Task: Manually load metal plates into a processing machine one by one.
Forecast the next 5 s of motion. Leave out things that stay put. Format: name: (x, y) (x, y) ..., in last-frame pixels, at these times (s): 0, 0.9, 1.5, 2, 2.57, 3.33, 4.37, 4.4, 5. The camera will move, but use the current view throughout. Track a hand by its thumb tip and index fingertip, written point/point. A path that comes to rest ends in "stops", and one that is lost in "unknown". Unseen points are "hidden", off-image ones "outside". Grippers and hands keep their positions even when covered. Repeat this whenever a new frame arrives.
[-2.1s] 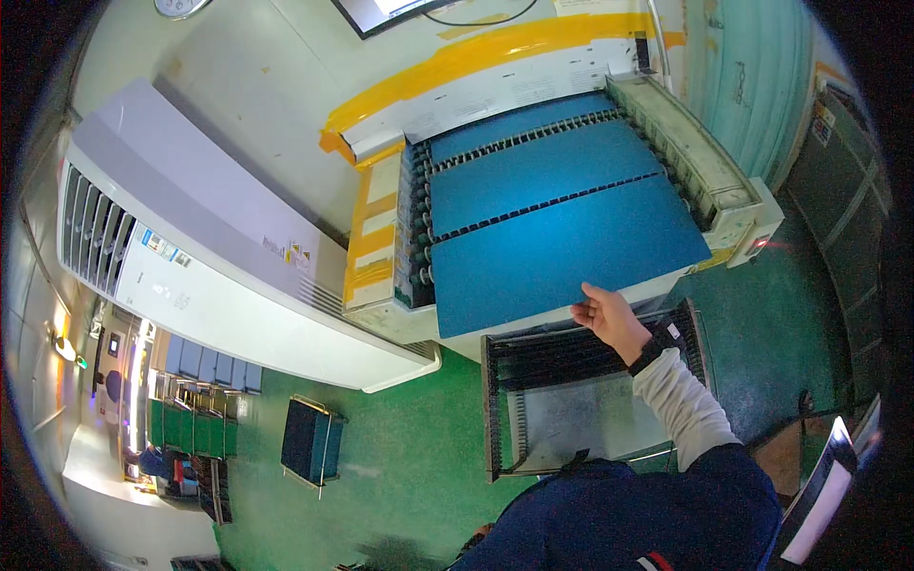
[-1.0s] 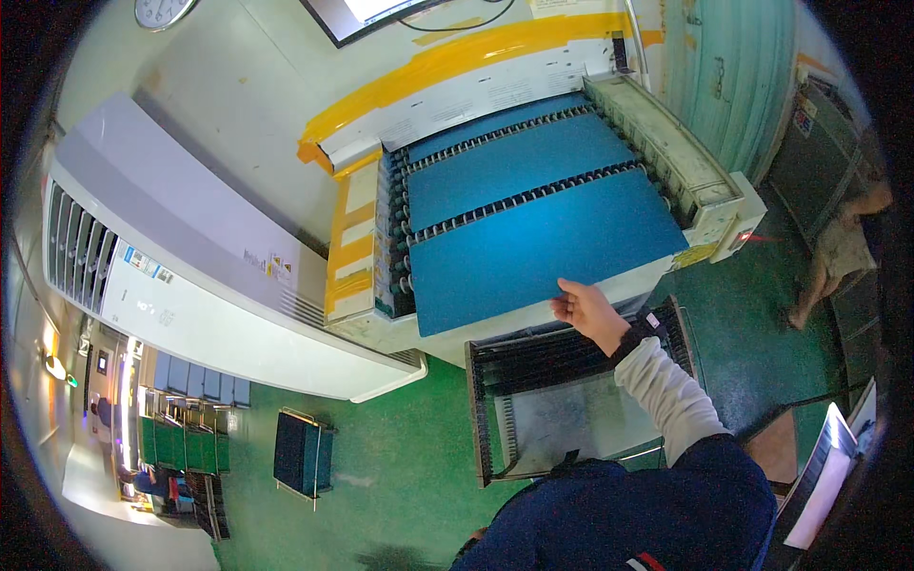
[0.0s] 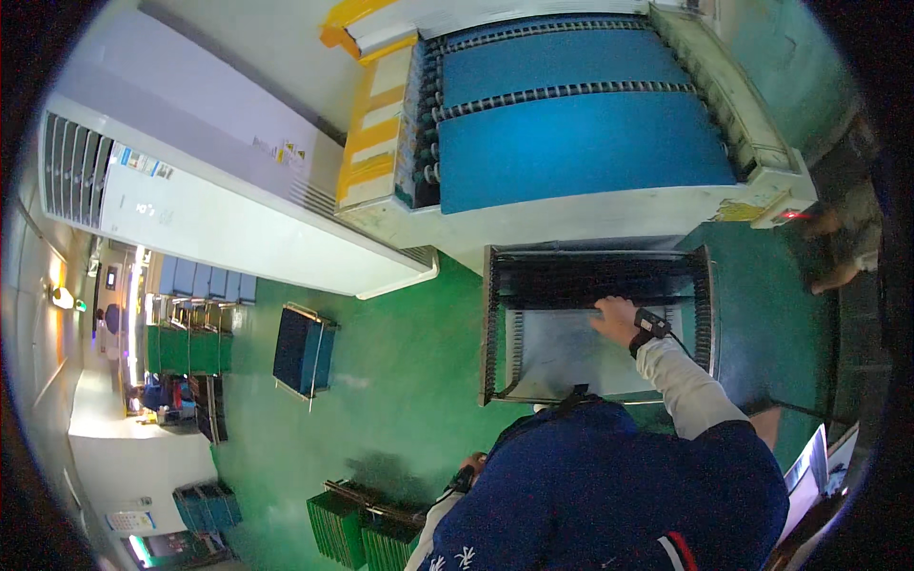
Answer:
blue metal plate: (597, 295) (568, 308) (562, 278) (593, 254) (592, 221) (595, 208) (592, 185) (592, 183) (596, 174)
left hand: (489, 461)/(485, 456) (506, 453)/(504, 458) (499, 443)/(501, 444) (492, 450)/(490, 448) (497, 452)/(493, 448) (492, 449)/(487, 445) stops
right hand: (594, 321)/(602, 310) (617, 307)/(621, 301) (639, 282)/(648, 282) (646, 283)/(644, 275) (632, 259)/(628, 264) (620, 250)/(617, 260) (615, 227)/(617, 237) (615, 226)/(617, 237) (617, 216)/(613, 223)

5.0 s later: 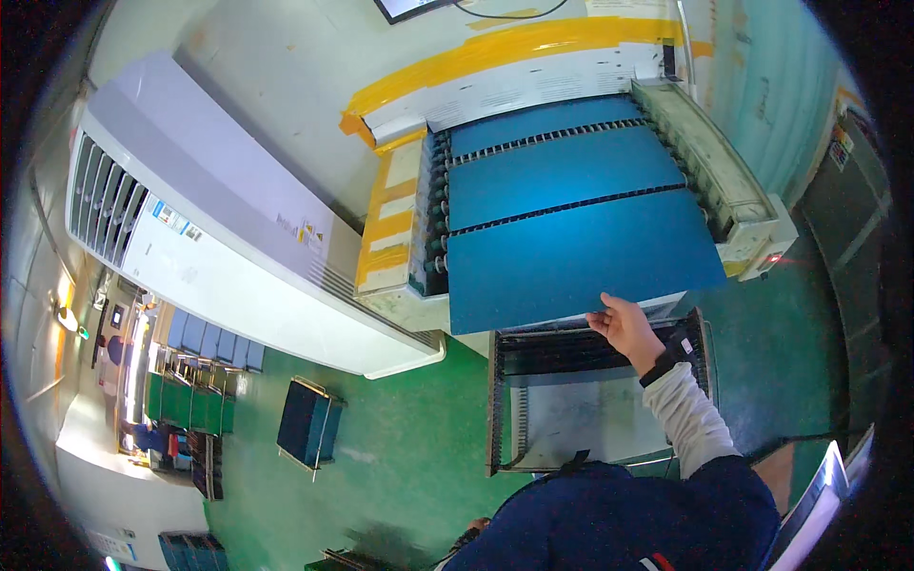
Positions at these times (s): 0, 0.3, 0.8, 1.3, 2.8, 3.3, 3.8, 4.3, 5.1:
blue metal plate: (586, 260) (586, 253) (584, 244) (583, 241) (551, 229) stops
blue metal plate: hidden hidden hidden hidden (596, 362) (569, 373) (574, 366) (573, 365) (600, 312)
left hand: (497, 522)/(492, 518) (496, 521)/(492, 518) (497, 521)/(493, 518) (497, 522)/(493, 518) (504, 535)/(500, 532) (505, 532)/(506, 533) (502, 508)/(501, 508) (499, 493)/(492, 490) (499, 502)/(497, 501)
right hand: (608, 294)/(606, 301) (607, 286)/(604, 293) (605, 278)/(602, 285) (604, 275)/(602, 283) (594, 382)/(602, 374) (610, 372)/(613, 364) (614, 364)/(617, 358) (634, 346)/(641, 336) (635, 342)/(636, 333)

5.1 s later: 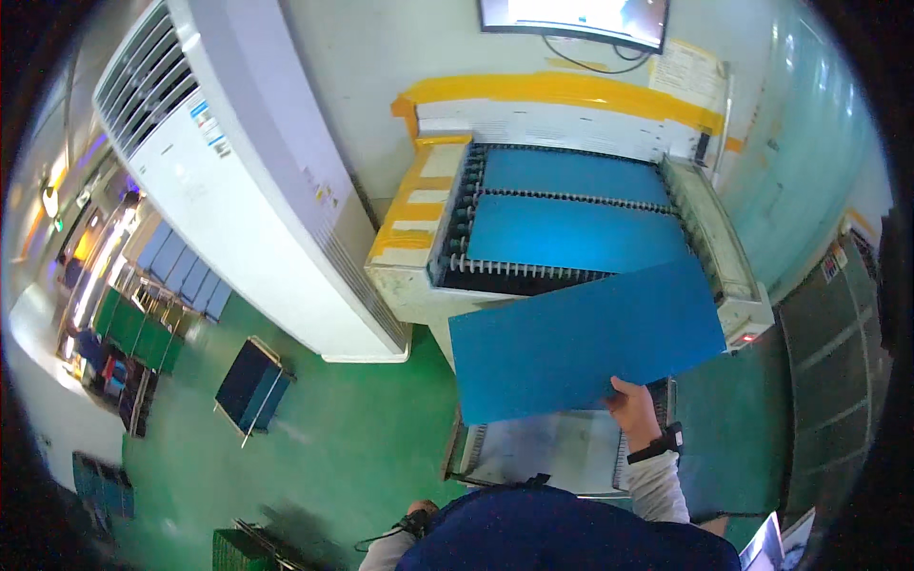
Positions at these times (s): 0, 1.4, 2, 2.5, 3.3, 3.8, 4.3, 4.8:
blue metal plate: (588, 343) (589, 306) (594, 297) (591, 290) (587, 282) (586, 276) (592, 271) (573, 255)
right hand: (615, 376)/(617, 368) (600, 342)/(593, 350) (602, 330)/(596, 338) (599, 322)/(593, 328) (596, 314)/(591, 320) (595, 308)/(590, 316) (595, 306)/(584, 318) (591, 326)/(583, 337)

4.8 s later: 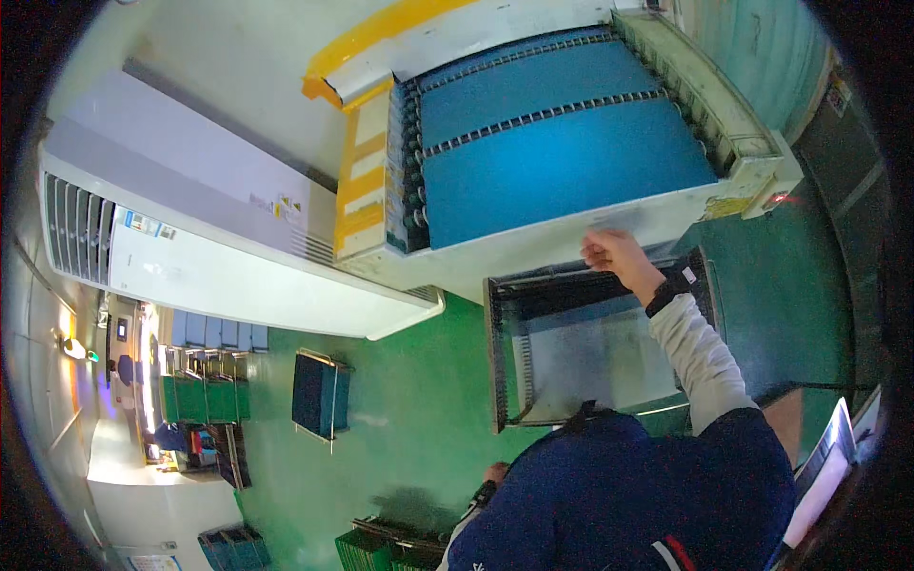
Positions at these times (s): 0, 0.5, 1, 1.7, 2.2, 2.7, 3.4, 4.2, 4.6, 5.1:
blue metal plate: hidden (593, 302) (584, 313) (575, 309) (582, 272) (582, 241) (578, 229) (578, 213) (578, 204) (575, 196)
left hand: (509, 468)/(506, 468) (512, 470)/(509, 469) (519, 471)/(517, 469) (529, 464)/(527, 467) (526, 443)/(524, 445) (524, 444)/(521, 449) (519, 451)/(513, 454) stops
right hand: (593, 234)/(590, 247) (600, 311)/(603, 298) (612, 304)/(616, 301) (613, 297)/(615, 288) (634, 267)/(638, 252) (632, 277)/(628, 270) (611, 266)/(608, 268) (600, 252)/(598, 261) (599, 243)/(599, 251) (595, 234)/(595, 242)

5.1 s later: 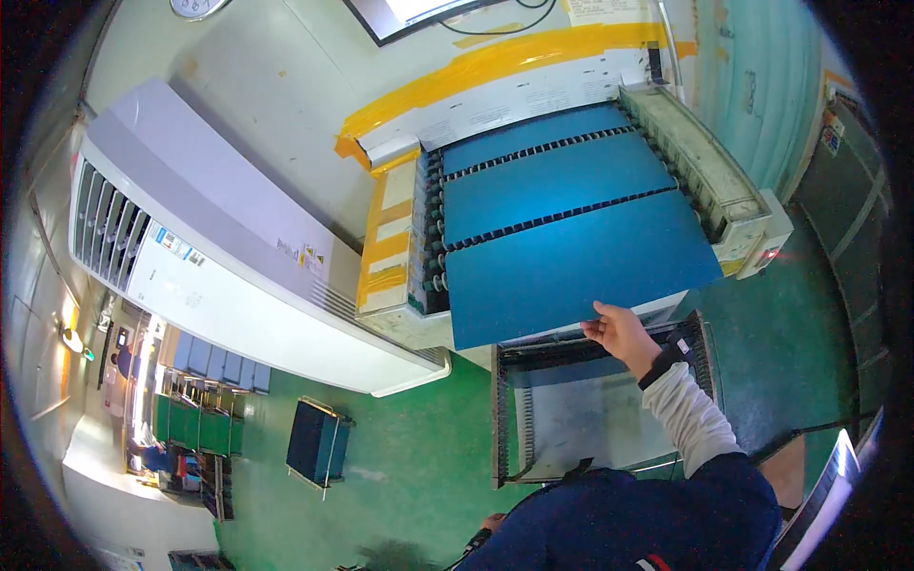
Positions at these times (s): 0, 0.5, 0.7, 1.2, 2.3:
blue metal plate: (583, 267) (581, 259) (582, 257) (579, 251) (573, 239)
right hand: (600, 302)/(599, 310) (597, 293)/(595, 300) (597, 289)/(595, 296) (592, 285)/(592, 294) (587, 280)/(576, 294)

